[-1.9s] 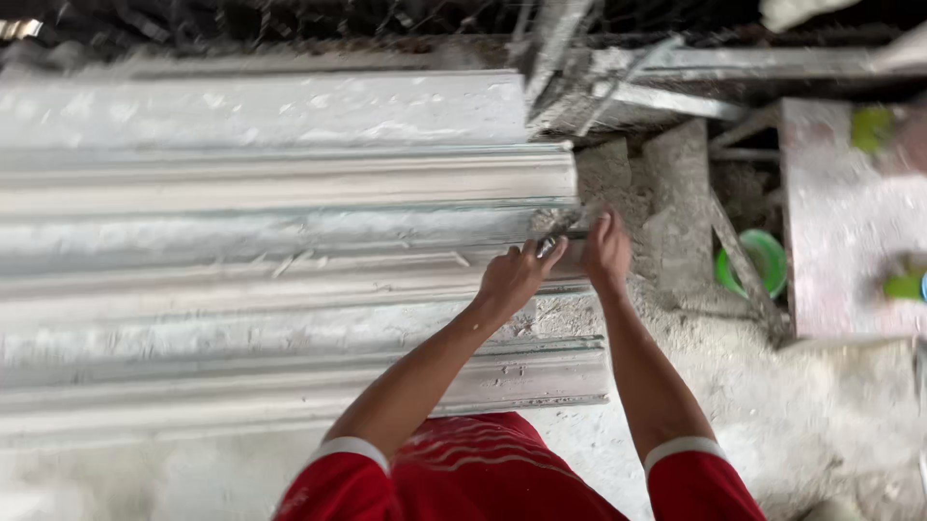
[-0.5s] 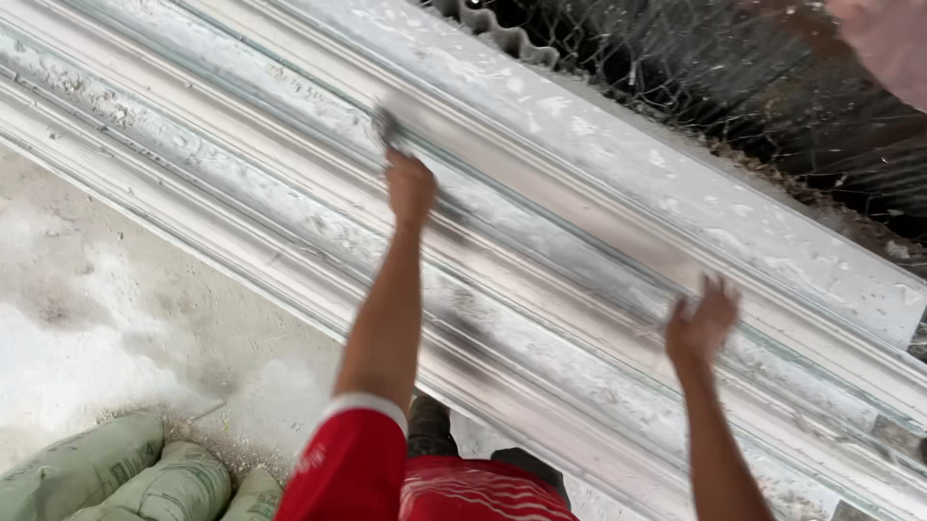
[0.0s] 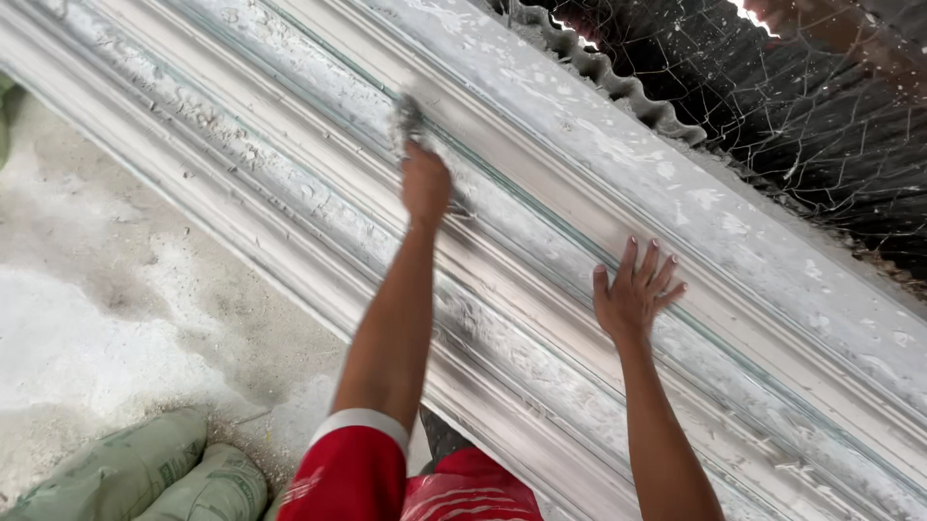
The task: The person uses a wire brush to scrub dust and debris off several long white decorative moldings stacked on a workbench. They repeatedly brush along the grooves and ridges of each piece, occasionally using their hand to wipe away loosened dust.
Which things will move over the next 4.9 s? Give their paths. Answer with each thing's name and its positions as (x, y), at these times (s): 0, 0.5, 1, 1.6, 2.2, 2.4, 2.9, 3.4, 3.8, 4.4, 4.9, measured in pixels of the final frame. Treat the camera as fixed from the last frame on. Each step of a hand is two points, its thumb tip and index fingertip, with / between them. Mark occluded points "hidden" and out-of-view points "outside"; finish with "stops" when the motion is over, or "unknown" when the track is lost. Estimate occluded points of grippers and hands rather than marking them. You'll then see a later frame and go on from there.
metal scraper with purple handle: (410, 124) (301, 43) outside outside outside outside outside outside outside outside outside
long white molding with teal edges: (579, 217) (579, 217) (579, 217) (579, 217) (579, 217) (579, 217) (579, 217) (579, 217) outside outside (467, 210)
left hand: (427, 156)/(404, 145) (321, 69)/(309, 71) outside outside outside outside outside outside outside outside outside
right hand: (599, 271)/(633, 240) (601, 256)/(640, 237) (423, 128)/(436, 92) (292, 37)/(305, 2) (298, 31)/(312, 2) (295, 30)/(310, 1) outside outside outside outside outside

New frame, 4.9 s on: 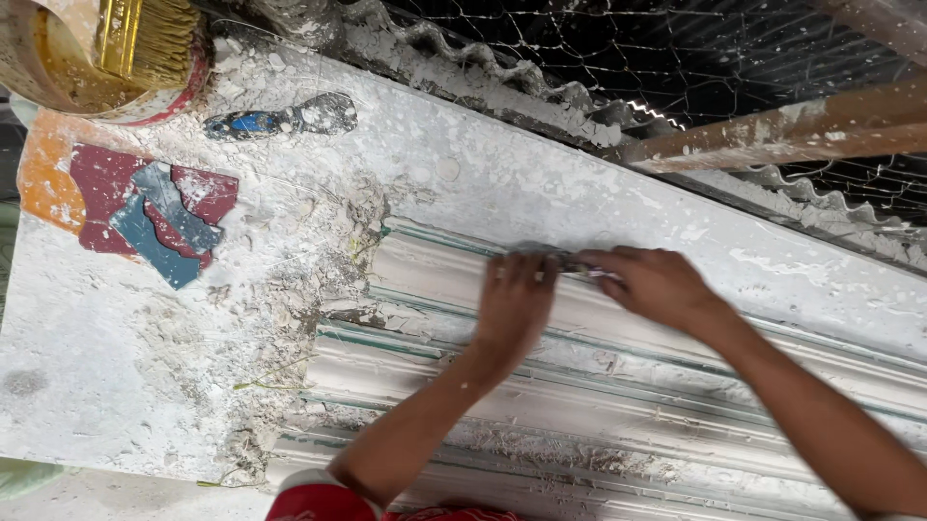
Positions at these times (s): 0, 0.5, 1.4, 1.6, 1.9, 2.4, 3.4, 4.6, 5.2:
metal scraper with purple handle: (568, 263) (434, 228) (454, 228) (608, 267) (685, 284) (854, 323) outside outside outside
left hand: (543, 274)/(550, 267) (397, 236)/(401, 233) (451, 235)/(471, 217) (608, 268)/(608, 256) (688, 299)/(676, 281) (861, 345)/(845, 325) outside outside outside
right hand: (602, 285)/(579, 262) (463, 243)/(443, 225) (774, 398)/(810, 387) (769, 396)/(804, 383) (760, 392)/(808, 381) (754, 394)/(800, 386) outside outside outside

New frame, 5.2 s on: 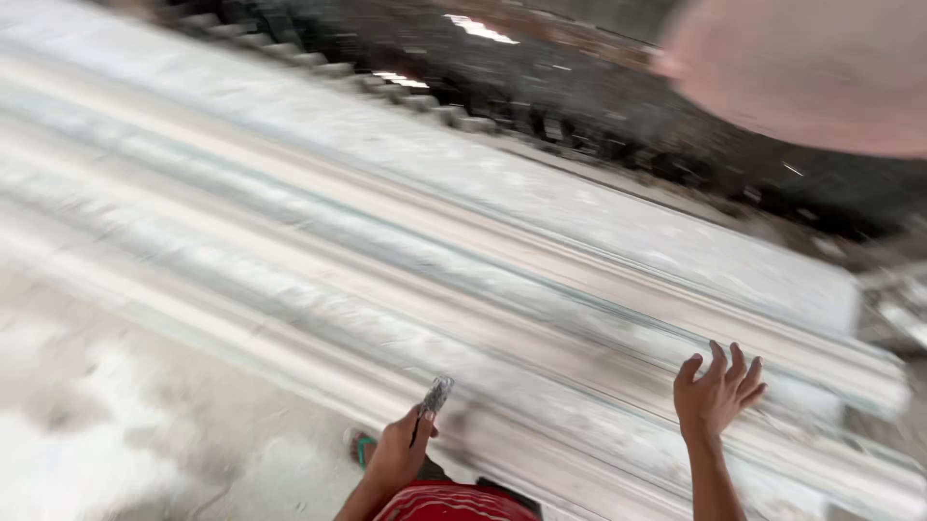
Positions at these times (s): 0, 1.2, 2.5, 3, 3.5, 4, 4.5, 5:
metal scraper with purple handle: (432, 404) (179, 278) (23, 54) (31, 69) (39, 45) (178, 99) (109, 79) (145, 76)
left hand: (430, 415)/(434, 433) (169, 274)/(177, 310) (22, 63)/(26, 62) outside/(43, 74) (12, 46)/(40, 44) (157, 111)/(174, 108) (88, 83)/(94, 86) (117, 69)/(141, 76)
right hand: (699, 361)/(713, 345) (179, 283)/(192, 253) (14, 55)/(33, 58) (33, 71)/(59, 78) (195, 155)/(206, 146) (216, 176)/(248, 171) (217, 175)/(250, 170) (224, 176)/(253, 168)

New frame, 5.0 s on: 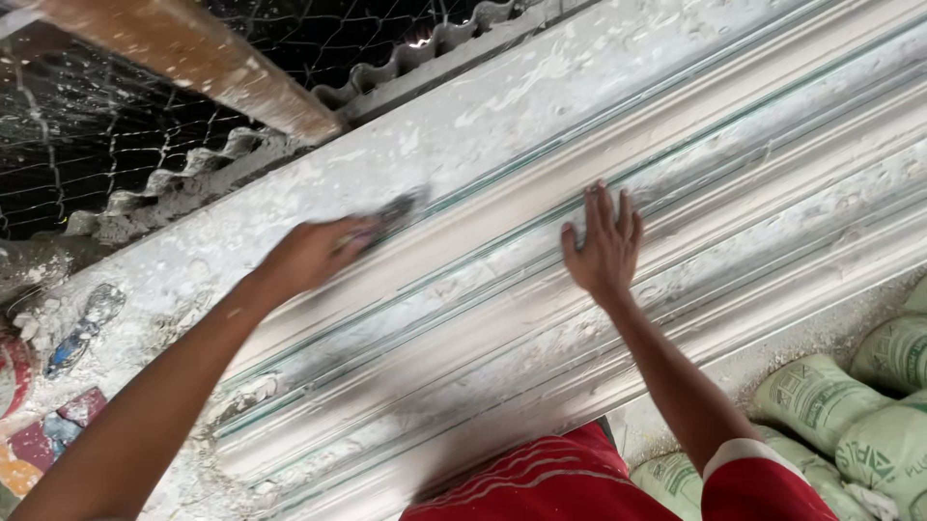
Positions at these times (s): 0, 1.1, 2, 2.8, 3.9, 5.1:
metal scraper with purple handle: (385, 221) (798, 26) outside outside outside outside
left hand: (361, 246)/(374, 229) (764, 58)/(790, 44) outside outside outside outside
right hand: (567, 226)/(588, 187) (823, 103)/(843, 57) (882, 98)/(889, 53) outside outside outside

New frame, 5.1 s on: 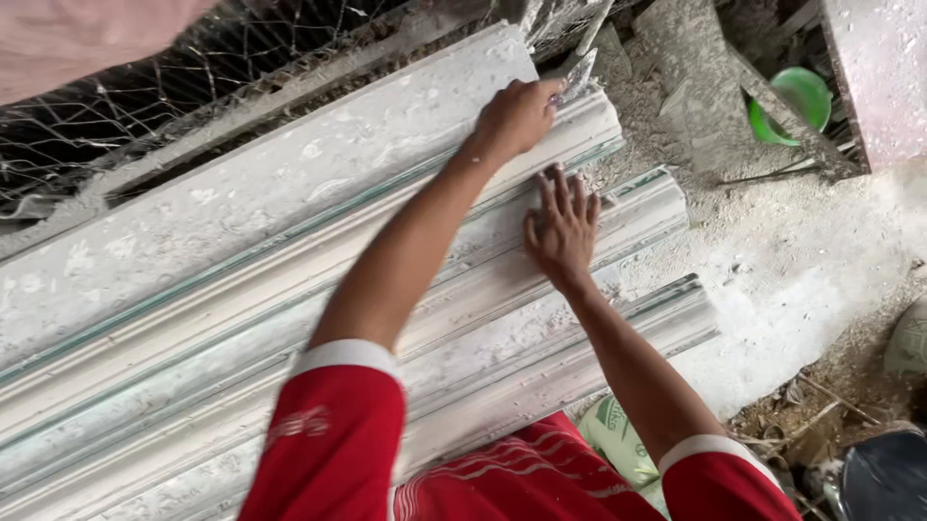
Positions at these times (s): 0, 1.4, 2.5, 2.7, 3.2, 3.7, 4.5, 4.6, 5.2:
metal scraper with purple handle: (568, 84) (519, 161) outside outside outside outside outside outside outside
left hand: (541, 111)/(557, 89) (510, 195)/(510, 155) outside outside outside outside outside outside outside
right hand: (527, 212)/(540, 171) (518, 216)/(535, 173) outside outside outside outside outside outside outside

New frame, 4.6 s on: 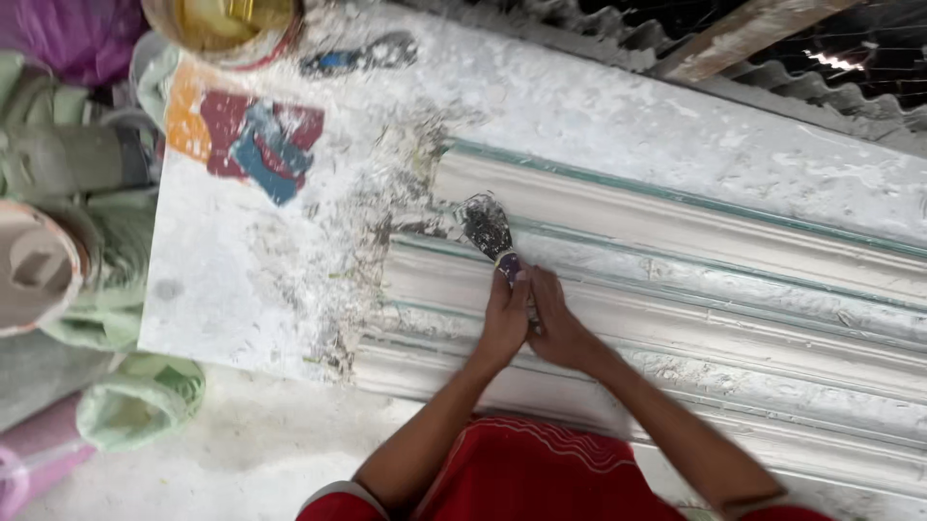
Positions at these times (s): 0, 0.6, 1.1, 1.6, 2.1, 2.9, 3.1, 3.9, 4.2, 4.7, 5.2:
metal scraper with purple handle: (501, 252) (439, 183) (596, 230) (847, 287) (743, 257) (853, 312) outside outside outside outside outside
left hand: (517, 271)/(505, 248) (422, 187)/(440, 175) (587, 240)/(610, 232) (825, 297)/(807, 299) (739, 260)/(737, 246) (837, 315)/(854, 318) outside outside outside outside outside
right hand: (526, 318)/(517, 267) (825, 327)/(849, 324) (850, 330)/(862, 328) (841, 329)/(876, 337) (823, 333)/(871, 335) outside outside outside outside outside outside

